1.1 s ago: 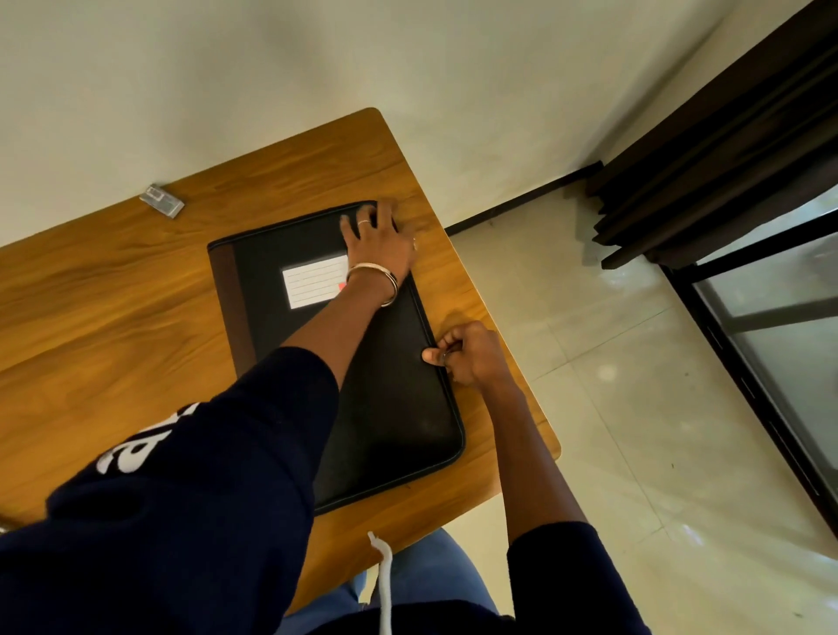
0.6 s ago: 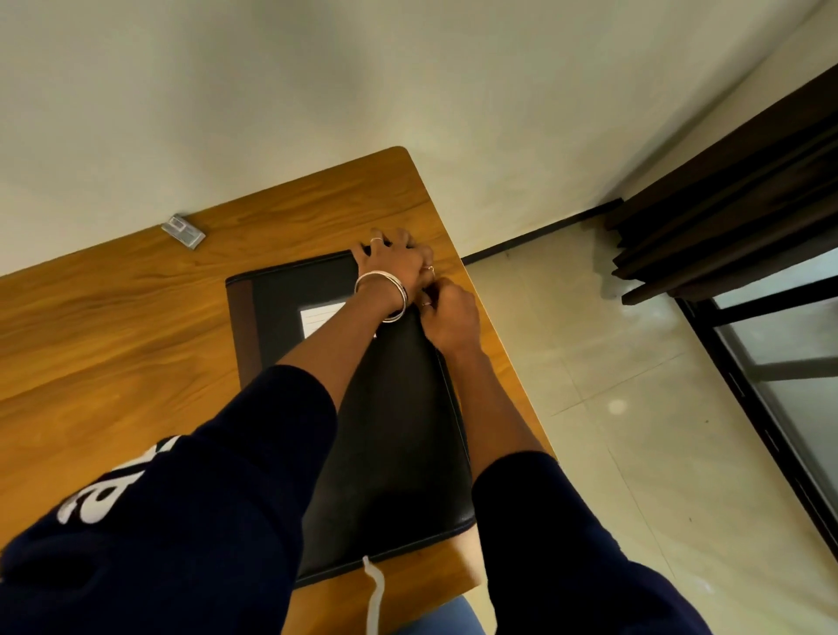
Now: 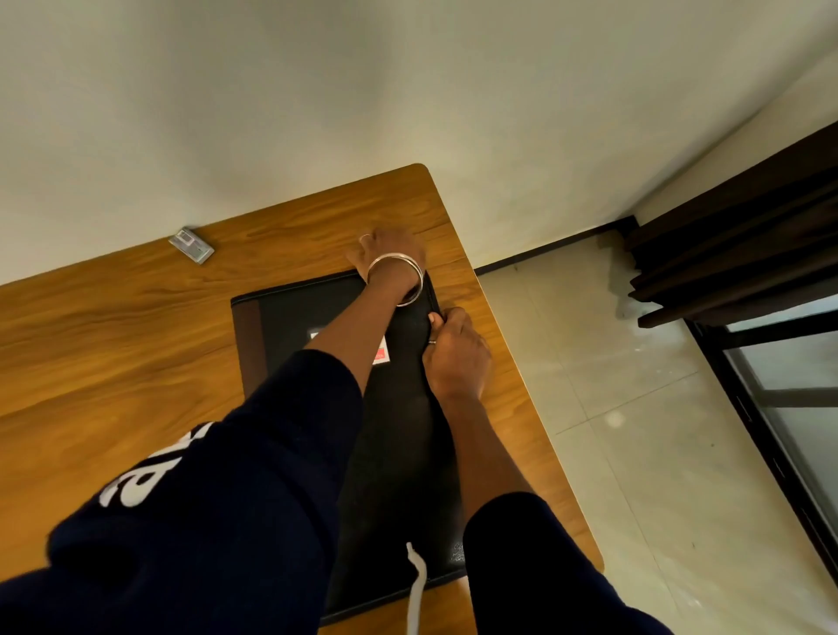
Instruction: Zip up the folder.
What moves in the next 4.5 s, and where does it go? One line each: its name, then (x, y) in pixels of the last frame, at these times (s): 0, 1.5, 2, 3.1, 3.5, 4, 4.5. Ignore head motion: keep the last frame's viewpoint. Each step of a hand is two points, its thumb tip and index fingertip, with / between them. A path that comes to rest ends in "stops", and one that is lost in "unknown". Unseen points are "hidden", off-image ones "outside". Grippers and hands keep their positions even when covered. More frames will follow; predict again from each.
black zip folder with brown spine: (360, 429) (366, 439) (369, 441) (385, 310) stops
small silver and blue stapler: hidden outside outside outside outside (35, 523) (239, 277)
left hand: (408, 245)/(396, 247) (269, 415)/(246, 431) (306, 458)/(282, 464) (247, 409)/(248, 394) outside outside (179, 273)/(158, 249)
right hand: (435, 315)/(443, 321) (434, 353)/(460, 350) (445, 396)/(466, 431) (394, 335)/(398, 305) (31, 615)/(44, 566) (23, 550)/(59, 522) (224, 282)/(257, 278)

